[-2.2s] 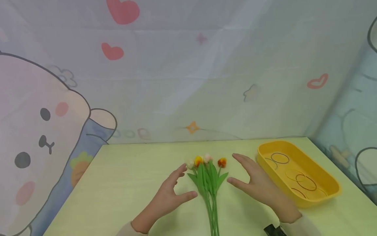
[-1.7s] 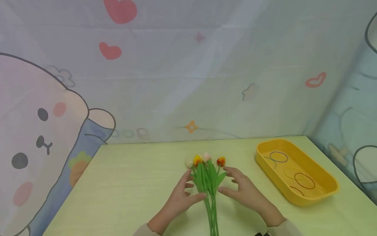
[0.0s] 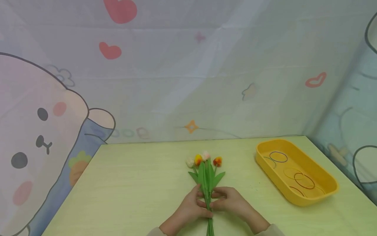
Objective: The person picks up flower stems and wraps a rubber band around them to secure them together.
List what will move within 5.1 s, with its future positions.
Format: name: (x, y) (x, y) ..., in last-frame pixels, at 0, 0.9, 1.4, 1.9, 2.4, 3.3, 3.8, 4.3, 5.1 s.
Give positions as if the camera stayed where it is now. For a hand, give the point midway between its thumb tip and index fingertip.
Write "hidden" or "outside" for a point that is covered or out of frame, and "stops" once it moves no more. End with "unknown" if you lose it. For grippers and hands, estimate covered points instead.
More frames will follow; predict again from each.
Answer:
bunch of artificial tulips: (207, 186) (206, 185) (206, 181) (206, 176) (204, 173) (205, 174) (203, 174) (196, 177) (192, 177)
left hand: (206, 193) (205, 191) (204, 188) (204, 183) (202, 181) (202, 180) (204, 180) (206, 186) (203, 183)
right hand: (209, 192) (207, 191) (207, 187) (206, 182) (200, 184) (201, 187) (203, 186) (199, 191) (198, 196)

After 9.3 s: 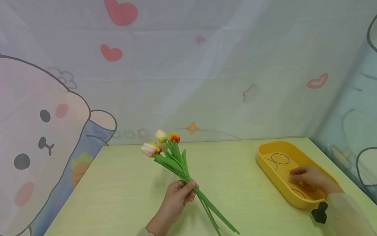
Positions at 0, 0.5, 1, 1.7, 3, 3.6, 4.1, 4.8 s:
bunch of artificial tulips: (183, 174) (183, 174) (183, 174) (177, 169) (164, 164) (161, 163) (164, 165) (180, 172)
yellow rubber band: (293, 176) (292, 175) (293, 175) (299, 162) (257, 186) (237, 207) (227, 210) (221, 212)
left hand: (195, 180) (195, 180) (195, 180) (189, 175) (179, 169) (177, 168) (180, 169) (194, 180)
right hand: (283, 172) (282, 175) (287, 170) (291, 152) (254, 174) (235, 194) (225, 197) (212, 190)

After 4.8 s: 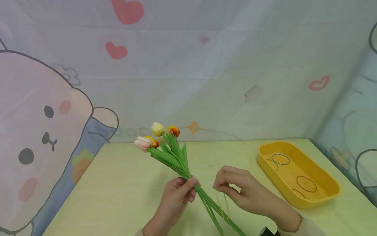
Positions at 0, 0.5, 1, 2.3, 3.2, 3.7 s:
bunch of artificial tulips: (182, 169) (190, 173) (196, 176) (183, 170) (163, 164) (154, 160)
yellow rubber band: (223, 206) (212, 201) (209, 196) (204, 195) (189, 188) (181, 186)
left hand: (196, 177) (200, 184) (205, 189) (185, 183) (168, 168) (173, 161)
right hand: (213, 186) (202, 179) (200, 171) (230, 173) (218, 183) (181, 209)

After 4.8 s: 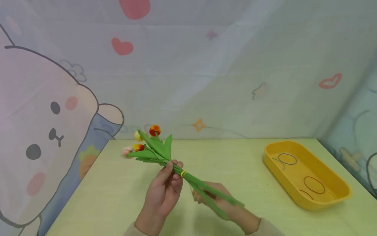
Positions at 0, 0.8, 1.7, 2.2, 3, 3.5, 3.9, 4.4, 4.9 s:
bunch of artificial tulips: (165, 160) (183, 165) (170, 156) (167, 156) (169, 159) (175, 160) (180, 162) (186, 165) (191, 168)
yellow rubber band: (186, 177) (199, 186) (186, 183) (183, 184) (184, 185) (187, 187) (191, 191) (195, 196) (198, 199)
left hand: (173, 160) (189, 169) (180, 162) (176, 160) (177, 162) (181, 164) (187, 167) (192, 173) (196, 178)
right hand: (193, 194) (210, 182) (211, 196) (212, 211) (210, 218) (212, 209) (208, 201) (204, 193) (201, 195)

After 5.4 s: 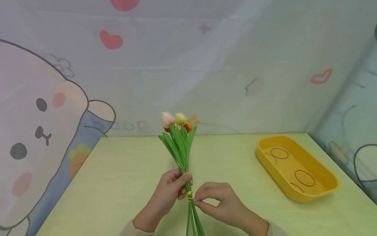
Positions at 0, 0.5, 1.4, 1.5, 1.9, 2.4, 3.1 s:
bunch of artificial tulips: (184, 166) (188, 166) (171, 174) (171, 175) (172, 176) stops
yellow rubber band: (190, 195) (192, 194) (172, 198) stops
left hand: (190, 174) (193, 175) (176, 181) (174, 181) (175, 181) stops
right hand: (193, 198) (201, 195) (269, 167) (272, 167) (277, 170) (276, 173) (274, 175)

